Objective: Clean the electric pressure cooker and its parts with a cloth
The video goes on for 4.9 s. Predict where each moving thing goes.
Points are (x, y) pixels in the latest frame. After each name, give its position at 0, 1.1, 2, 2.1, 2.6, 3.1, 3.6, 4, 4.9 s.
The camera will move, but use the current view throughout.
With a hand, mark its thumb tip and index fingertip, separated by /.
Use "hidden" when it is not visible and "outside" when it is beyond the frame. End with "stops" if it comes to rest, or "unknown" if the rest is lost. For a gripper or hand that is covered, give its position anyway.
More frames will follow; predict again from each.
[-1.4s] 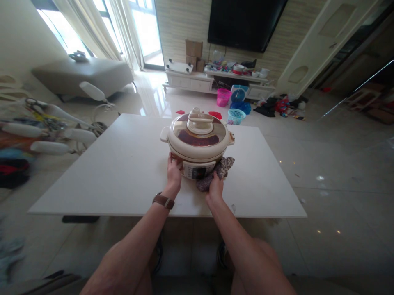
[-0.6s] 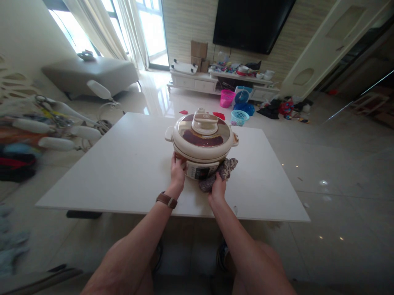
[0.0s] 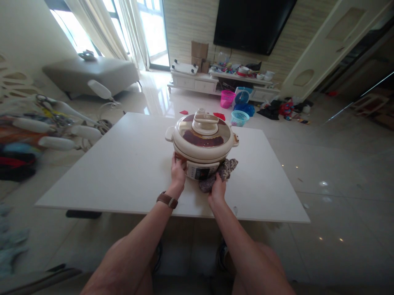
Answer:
cream and brown electric pressure cooker: (203, 146) (202, 146) (202, 146) (202, 146) (202, 146) (202, 146) (202, 146) (202, 146) (193, 145)
brown patterned cloth: (220, 175) (220, 175) (219, 175) (219, 175) (211, 183) (218, 178) (220, 175) (221, 174) (204, 144)
right hand: (217, 172)/(218, 170) (217, 172)/(218, 170) (216, 173)/(217, 171) (216, 173)/(217, 170) (212, 181)/(213, 177) (223, 175)/(222, 171) (222, 173)/(222, 169) (221, 172)/(220, 169) (200, 170)/(194, 148)

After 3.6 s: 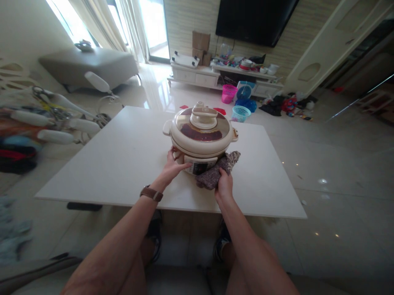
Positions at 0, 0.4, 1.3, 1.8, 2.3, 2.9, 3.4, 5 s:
cream and brown electric pressure cooker: (201, 141) (201, 141) (192, 140) (197, 141) stops
brown patterned cloth: (218, 170) (219, 169) (201, 138) (225, 123) (211, 136) (210, 153) (220, 169) (225, 161)
right hand: (220, 168)/(220, 165) (219, 167)/(219, 164) (197, 164)/(191, 142) (226, 136)/(228, 124) (204, 155)/(202, 136) (210, 177)/(201, 161) (212, 170)/(216, 163) (215, 168)/(221, 159)

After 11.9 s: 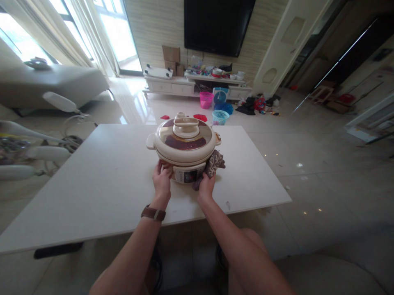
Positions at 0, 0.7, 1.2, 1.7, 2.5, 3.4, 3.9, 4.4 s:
brown patterned cloth: hidden hidden (203, 182) (211, 164) (187, 157) (216, 157) (214, 162) (209, 167)

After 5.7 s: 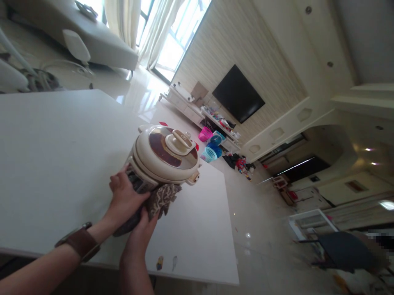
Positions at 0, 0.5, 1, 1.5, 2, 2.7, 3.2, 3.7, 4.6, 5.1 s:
cream and brown electric pressure cooker: (163, 164) (164, 165) (163, 164) (159, 167) (162, 167) (177, 191) (181, 191) (181, 191) (179, 187) (180, 187)
brown patterned cloth: (158, 202) (158, 204) (156, 209) (168, 225) (143, 233) (131, 229) (96, 217) (95, 186) (170, 169) (175, 173)
left hand: (148, 193)/(133, 169) (145, 194)/(127, 166) (140, 190)/(125, 170) (160, 222)/(165, 221) (140, 227)/(147, 223) (130, 223)/(133, 222) (80, 231)/(104, 200) (102, 186)/(121, 165) (166, 194)/(174, 173) (171, 194)/(177, 171)
right hand: (145, 208)/(153, 196) (143, 209)/(150, 199) (159, 210)/(160, 205) (185, 224)/(185, 221) (195, 176)/(194, 179) (181, 216)/(178, 223) (169, 234)/(171, 234) (184, 229)/(182, 230) (191, 210)/(186, 214) (192, 211)/(186, 216)

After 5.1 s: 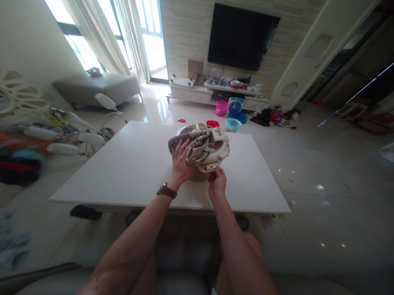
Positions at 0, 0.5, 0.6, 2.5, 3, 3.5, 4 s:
brown patterned cloth: (192, 144) (186, 140) (187, 142) (172, 141) (182, 162) (179, 160) (176, 157)
left hand: (197, 158)/(193, 143) (192, 154)/(184, 140) (194, 157)/(188, 144) (177, 148)/(177, 146) (192, 166)/(193, 164) unknown
right hand: (217, 164)/(215, 169) (204, 160)/(206, 165) stops

